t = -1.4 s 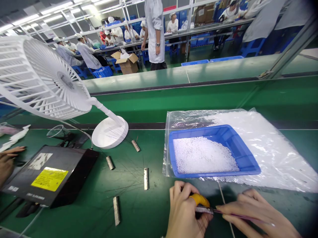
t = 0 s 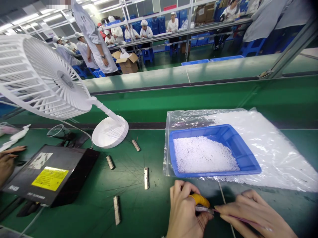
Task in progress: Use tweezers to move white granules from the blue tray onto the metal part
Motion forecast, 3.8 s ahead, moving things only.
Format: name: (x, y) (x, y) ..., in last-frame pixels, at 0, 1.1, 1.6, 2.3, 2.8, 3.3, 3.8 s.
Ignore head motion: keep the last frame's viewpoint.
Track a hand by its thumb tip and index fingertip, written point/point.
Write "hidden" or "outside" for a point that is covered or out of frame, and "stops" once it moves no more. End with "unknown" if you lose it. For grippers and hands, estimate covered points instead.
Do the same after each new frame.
purple tweezers: (240, 219) hidden hidden (240, 158) (240, 158) (238, 185) (237, 217)
left hand: (211, 217)/(206, 208) (212, 216)/(205, 207) (212, 216)/(205, 208) (206, 209)/(203, 202) (208, 208)/(205, 202) (208, 211)/(205, 205) (210, 212)/(205, 205)

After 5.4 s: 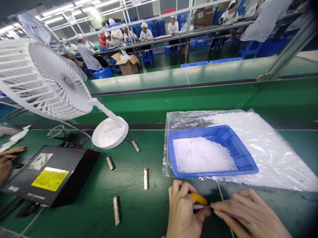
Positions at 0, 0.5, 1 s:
purple tweezers: hidden (229, 216) (257, 162)

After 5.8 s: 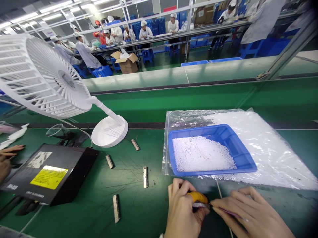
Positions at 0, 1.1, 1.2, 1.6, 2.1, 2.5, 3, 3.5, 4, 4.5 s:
purple tweezers: (230, 212) (249, 197) (249, 197) (249, 197) hidden hidden hidden hidden hidden hidden
left hand: (207, 210)/(203, 206) (203, 206)/(201, 204) (202, 206)/(200, 203) (204, 205)/(202, 204) (206, 205)/(204, 203) (207, 206)/(204, 206) (208, 206)/(204, 198) stops

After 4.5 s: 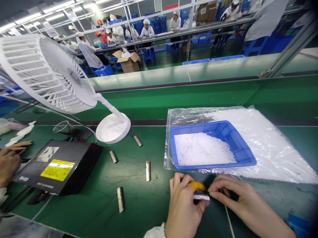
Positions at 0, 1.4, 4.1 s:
left hand: (207, 199)/(204, 193) (205, 198)/(203, 194) (205, 198)/(198, 196)
right hand: (209, 192)/(211, 195) (210, 191)/(208, 190) (236, 155)/(229, 148)

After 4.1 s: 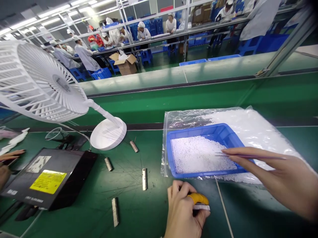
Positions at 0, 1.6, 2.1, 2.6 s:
purple tweezers: (251, 157) (213, 137) (223, 168) (237, 209)
right hand: (236, 162)/(228, 153) (204, 140)/(202, 142) unknown

